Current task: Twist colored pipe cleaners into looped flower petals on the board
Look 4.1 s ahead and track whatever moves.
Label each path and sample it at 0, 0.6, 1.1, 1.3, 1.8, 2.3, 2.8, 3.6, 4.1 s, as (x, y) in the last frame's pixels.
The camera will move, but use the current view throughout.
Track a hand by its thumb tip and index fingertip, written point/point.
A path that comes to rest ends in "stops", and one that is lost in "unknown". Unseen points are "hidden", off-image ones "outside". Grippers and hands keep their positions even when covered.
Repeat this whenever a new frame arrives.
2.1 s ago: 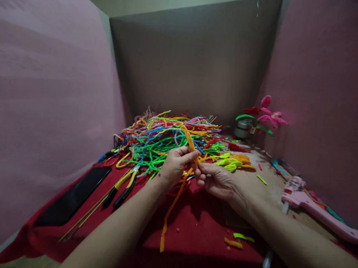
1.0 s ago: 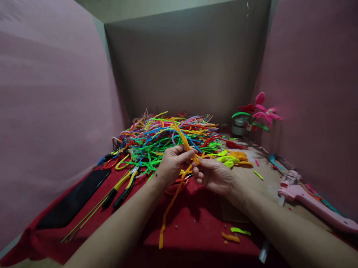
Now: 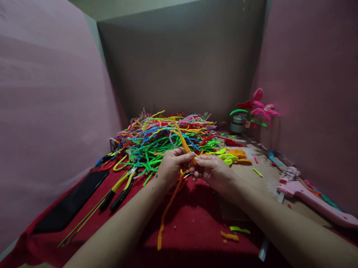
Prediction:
orange pipe cleaner bunch: (191, 156) (190, 158) (193, 158) (193, 158) (194, 159) (193, 160) (193, 166) (190, 164) (189, 168)
left hand: (195, 155)/(194, 158) (194, 153)/(188, 156) (197, 157)/(192, 159) (196, 154)/(193, 159) (195, 155)/(192, 156) (191, 160)/(194, 160) (191, 172)/(186, 176) (190, 160)/(188, 161) (193, 169)/(193, 171)
right hand: (195, 161)/(193, 165) (193, 163)/(195, 172) (192, 165)/(194, 168) (193, 163)/(195, 165) (193, 163)/(197, 164) (193, 166)/(196, 168) (193, 178)/(197, 178) (194, 163)/(194, 169) (193, 171)/(193, 173)

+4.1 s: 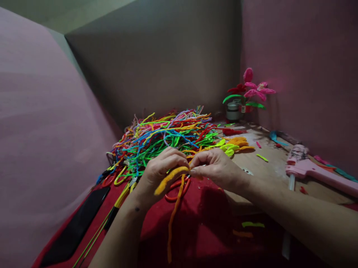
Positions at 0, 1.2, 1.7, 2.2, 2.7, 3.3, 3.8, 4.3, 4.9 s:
orange pipe cleaner bunch: (186, 170) (190, 162) (187, 163) (188, 164) stops
left hand: (188, 171)/(190, 173) (190, 162)/(190, 166) (185, 164)/(184, 171) (189, 161)/(188, 166) (189, 158)/(186, 161) (190, 156)/(188, 162) (191, 157)/(190, 163) (191, 158)/(185, 166) (193, 158)/(193, 163)
right hand: (190, 172)/(191, 174) (195, 163)/(195, 168) (192, 161)/(186, 159) (191, 164)/(191, 172) (189, 170)/(192, 177) (191, 166)/(196, 176) (191, 170)/(195, 176) (190, 166)/(189, 176) (192, 171)/(194, 174)

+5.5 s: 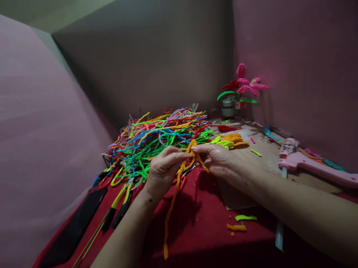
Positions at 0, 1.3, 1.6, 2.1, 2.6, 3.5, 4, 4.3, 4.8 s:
left hand: (184, 161)/(193, 157) (186, 167)/(184, 174) (185, 168)/(185, 174) (190, 169)/(189, 176) (190, 167)/(189, 172) (177, 154)/(175, 148) (186, 162)/(186, 168) (185, 166)/(183, 172) (185, 173)/(185, 173)
right hand: (193, 151)/(194, 149) (188, 161)/(192, 163) (190, 163)/(193, 166) (190, 165)/(193, 167) (189, 163)/(196, 166) (189, 157)/(192, 158) (192, 155)/(191, 153) stops

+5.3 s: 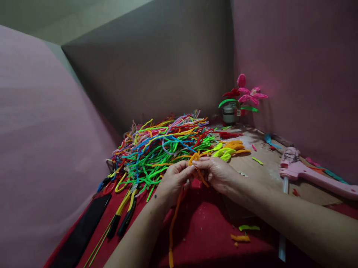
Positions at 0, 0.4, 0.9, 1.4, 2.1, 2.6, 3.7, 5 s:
orange pipe cleaner bunch: (194, 162) (196, 164) (191, 163) (184, 163) (184, 162) (186, 162) (191, 162) (193, 165)
left hand: (197, 166)/(195, 173) (199, 172)/(194, 176) (192, 167)/(192, 169) (182, 163)/(181, 165) (186, 164)/(182, 165) (191, 168)/(186, 168) (192, 168)/(192, 167) (187, 169)/(190, 166)
right hand: (193, 165)/(196, 165) (195, 158)/(197, 163) (192, 158)/(195, 166) (191, 178)/(194, 182) (189, 162)/(194, 165) (191, 159)/(198, 157) (189, 167)/(192, 169) (193, 155)/(199, 163)

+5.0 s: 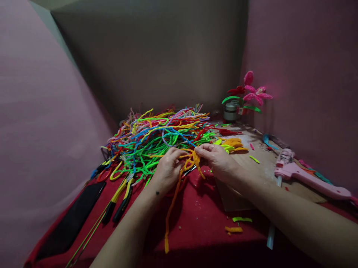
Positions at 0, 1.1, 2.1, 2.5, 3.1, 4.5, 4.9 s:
left hand: (187, 162)/(190, 159) (196, 163)/(191, 169) (194, 161)/(189, 166) (197, 162)/(191, 169) (198, 161)/(195, 167) (173, 153)/(175, 156) (197, 163)/(192, 168)
right hand: (195, 148)/(200, 156) (199, 146)/(199, 154) (196, 148)/(197, 156) (197, 152)/(198, 157) (193, 153)/(196, 163) (195, 164)/(199, 166) (189, 164)/(194, 160)

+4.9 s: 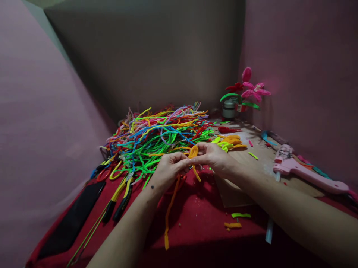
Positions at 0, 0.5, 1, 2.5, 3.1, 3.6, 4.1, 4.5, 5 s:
orange pipe cleaner bunch: (193, 155) (190, 153) (191, 153) (190, 155) (189, 155) (189, 156) (186, 155) (185, 157) (185, 159)
left hand: (195, 160)/(191, 165) (192, 158)/(192, 161) (191, 160)/(194, 161) (189, 158)/(191, 161) (188, 157)/(190, 161) (189, 158)/(191, 162) (189, 154)/(190, 157) (192, 158)/(191, 161) (189, 154)/(187, 157)
right hand: (188, 161)/(192, 157) (192, 156)/(195, 157) (194, 158)/(197, 160) (194, 159)/(194, 162) (194, 159)/(196, 163) (194, 161)/(196, 164) (190, 160)/(188, 164) (188, 163)/(193, 170) (186, 165)/(195, 171)

